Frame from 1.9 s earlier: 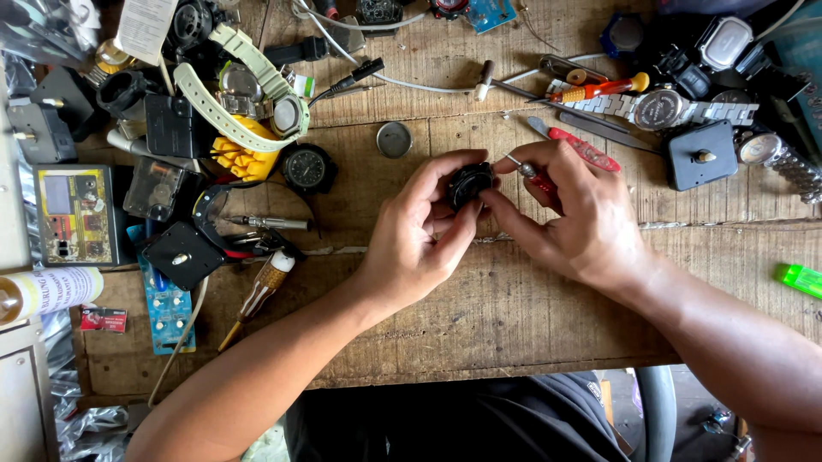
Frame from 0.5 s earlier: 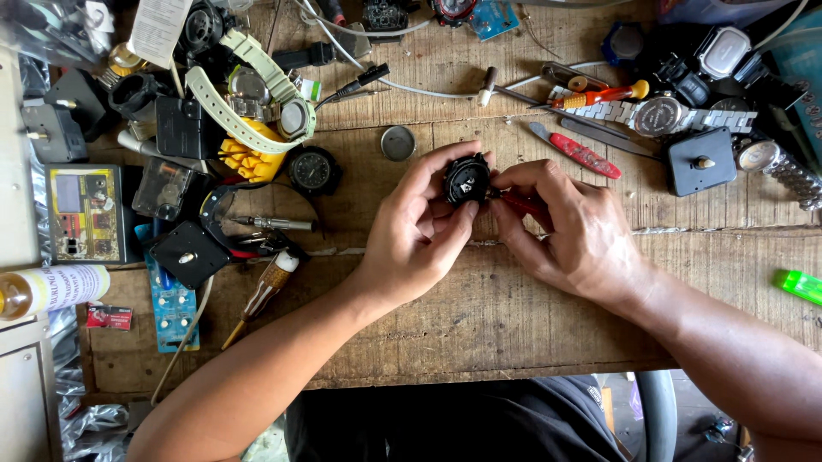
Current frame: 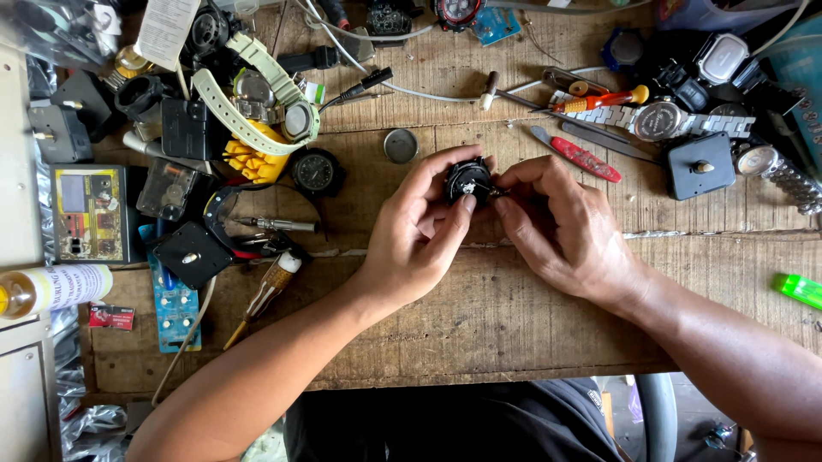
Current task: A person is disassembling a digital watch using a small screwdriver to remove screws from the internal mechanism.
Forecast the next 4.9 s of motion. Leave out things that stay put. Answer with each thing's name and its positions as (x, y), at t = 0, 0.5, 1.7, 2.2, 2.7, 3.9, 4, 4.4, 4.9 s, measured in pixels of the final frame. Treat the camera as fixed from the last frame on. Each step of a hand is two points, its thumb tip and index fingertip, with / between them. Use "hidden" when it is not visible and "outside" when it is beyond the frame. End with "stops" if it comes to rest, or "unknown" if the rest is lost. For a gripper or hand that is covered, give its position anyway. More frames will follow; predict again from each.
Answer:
black round watch case: (469, 184) (471, 184) (473, 182) (478, 184) (486, 191) (481, 194) (481, 195) (483, 195) (480, 188)
red precision screwdriver: (527, 201) (529, 201) (527, 194) (525, 194) (557, 184) (542, 191) stops
left hand: (474, 204)/(479, 150) (477, 206)/(482, 155) (479, 210)/(479, 157) (471, 194)/(486, 177) (479, 204)/(495, 176) (477, 213)/(494, 159) stops
right hand: (505, 206)/(504, 185) (511, 209)/(513, 186) (509, 196)/(509, 167) (508, 199)/(504, 166) (514, 187)/(522, 185) (502, 205)/(511, 206) (504, 205)/(513, 207) (503, 204)/(521, 200) (500, 207)/(519, 188)

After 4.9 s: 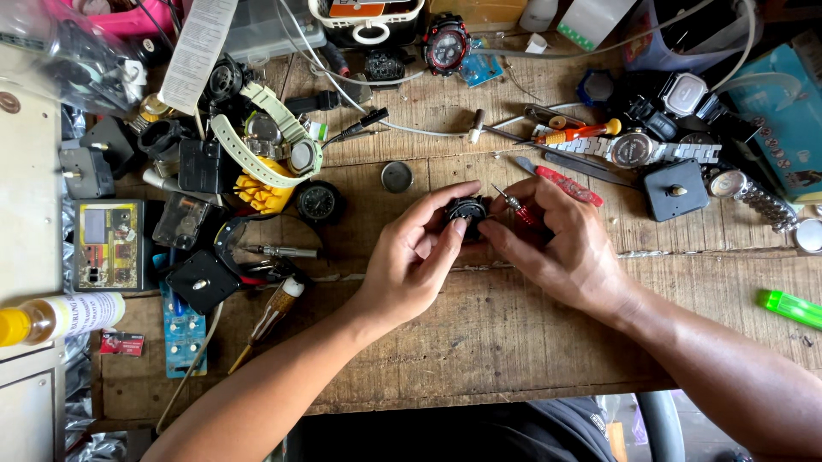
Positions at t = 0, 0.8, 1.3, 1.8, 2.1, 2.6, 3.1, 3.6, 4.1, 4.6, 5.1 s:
black round watch case: (466, 214) (462, 214) (464, 214) (461, 207) (441, 191) (428, 185) (421, 186) (425, 188) stops
red precision screwdriver: (524, 213) (525, 215) (519, 215) (537, 201) (609, 144) (598, 167) (606, 173) (592, 162) (579, 167) (563, 194) (576, 204)
small round metal watch movement: hidden hidden hidden hidden (533, 207) (533, 207) (533, 207) (533, 207) (533, 207) (530, 205) (539, 223)
left hand: (466, 228)/(480, 187) (464, 226)/(475, 186) (469, 228)/(477, 186) (469, 227)/(474, 181) (445, 209)/(447, 165) (436, 203)/(431, 165) (431, 198)/(425, 165) (435, 200)/(431, 167) stops
right hand: (486, 231)/(503, 213) (495, 224)/(503, 211) (486, 229)/(500, 207) (517, 209)/(520, 191) (595, 149)/(600, 112) (576, 178)/(587, 153) (582, 178)/(593, 158) (573, 157)/(570, 157) (568, 160)/(561, 161) (538, 204)/(545, 188) (549, 219)/(565, 210)

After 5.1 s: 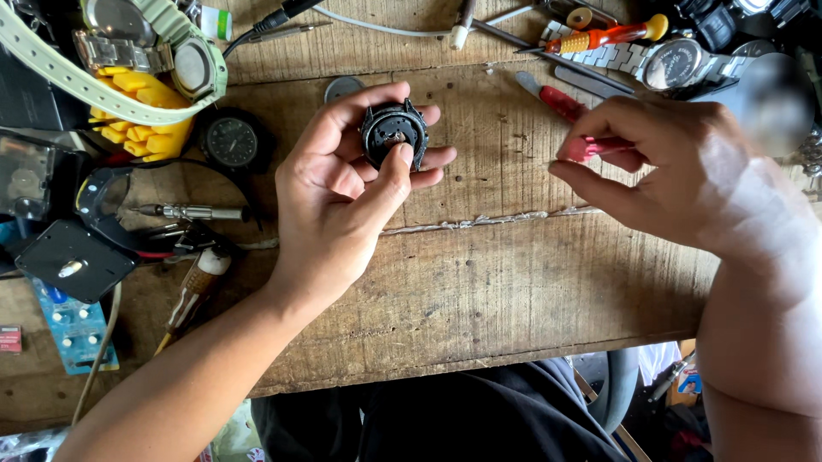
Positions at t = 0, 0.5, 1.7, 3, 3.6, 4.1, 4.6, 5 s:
black round watch case: (394, 136) (394, 135) (415, 153) (414, 157) (418, 164) stops
red precision screwdriver: (597, 146) (588, 189) (620, 101) (635, 114) (561, 178) (550, 184) (546, 185) (544, 188)
small round metal watch movement: (542, 169) (550, 188) (548, 198) stops
left hand: (413, 158)/(405, 99) (412, 156)/(404, 98) (433, 174)/(433, 114) (433, 181)/(435, 120) (434, 190)/(438, 131) stops
right hand: (557, 165)/(581, 154) (570, 202)/(573, 192) (612, 93)/(569, 95) (643, 108)/(584, 107) (576, 187)/(539, 166) (560, 194)/(528, 173) (554, 198)/(522, 172) (546, 201)/(517, 175)

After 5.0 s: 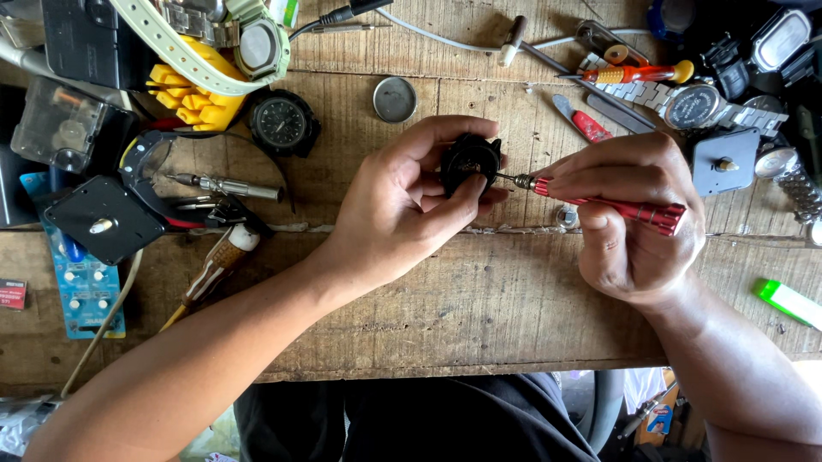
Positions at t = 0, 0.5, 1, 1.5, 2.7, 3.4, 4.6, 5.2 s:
red precision screwdriver: (592, 198) (590, 202) (586, 203) (581, 214) (568, 217) stops
right hand: (598, 208)/(563, 185) (591, 216)/(561, 190) (590, 211)/(558, 191) (561, 222)/(564, 191) (547, 223)/(554, 195) (543, 219)/(552, 191) (534, 222)/(546, 194) (531, 217)/(547, 201)

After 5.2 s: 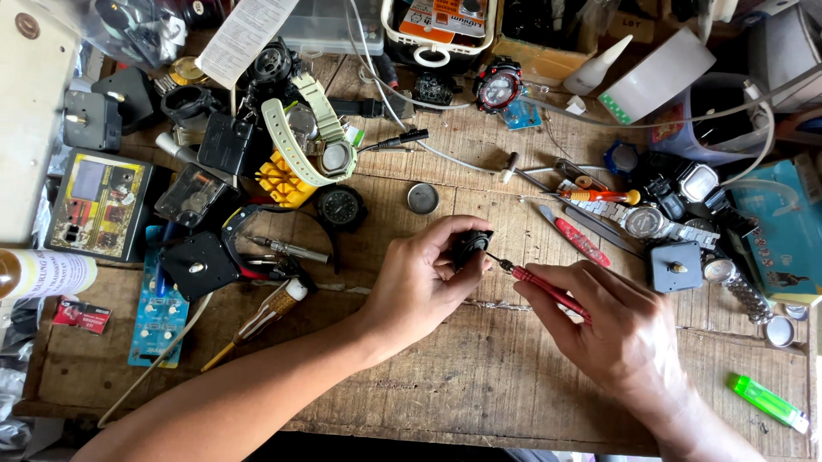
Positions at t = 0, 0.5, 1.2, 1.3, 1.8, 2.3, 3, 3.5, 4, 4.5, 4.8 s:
left hand: (487, 268)/(488, 230) (487, 268)/(489, 229) (487, 268)/(490, 230) (487, 268)/(490, 230) (488, 267)/(492, 230) (490, 271)/(493, 229) (481, 260)/(488, 216) stops

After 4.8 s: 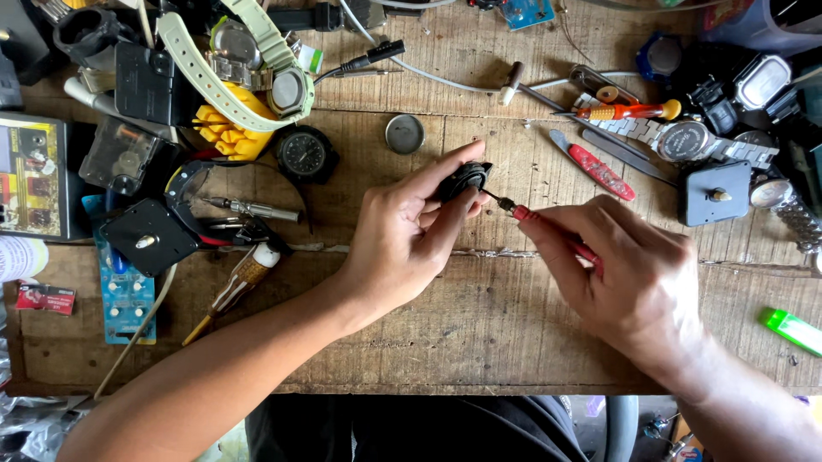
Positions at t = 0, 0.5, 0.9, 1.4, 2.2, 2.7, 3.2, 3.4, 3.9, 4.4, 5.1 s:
red precision screwdriver: (546, 228) (554, 220) (644, 184) (629, 182) (620, 181) (619, 182) (619, 182) (618, 182) (619, 182) (608, 210) (584, 217)
left hand: (476, 203)/(477, 142) (480, 201)/(478, 136) (467, 193)/(474, 130) (468, 191)/(477, 132) (468, 191)/(476, 136) (468, 192)/(477, 134) (467, 192)/(479, 139) (468, 192)/(479, 139) (470, 193)/(482, 140) (473, 200)/(489, 147) (475, 201)/(491, 152)
right hand: (525, 225)/(540, 220) (534, 220)/(539, 200) (622, 178)/(643, 164) (609, 169)/(627, 175) (601, 169)/(616, 173) (600, 169)/(616, 173) (600, 170)/(618, 173) (600, 169)/(616, 173) (600, 170)/(616, 173) (598, 201)/(614, 202) (568, 208)/(581, 203)

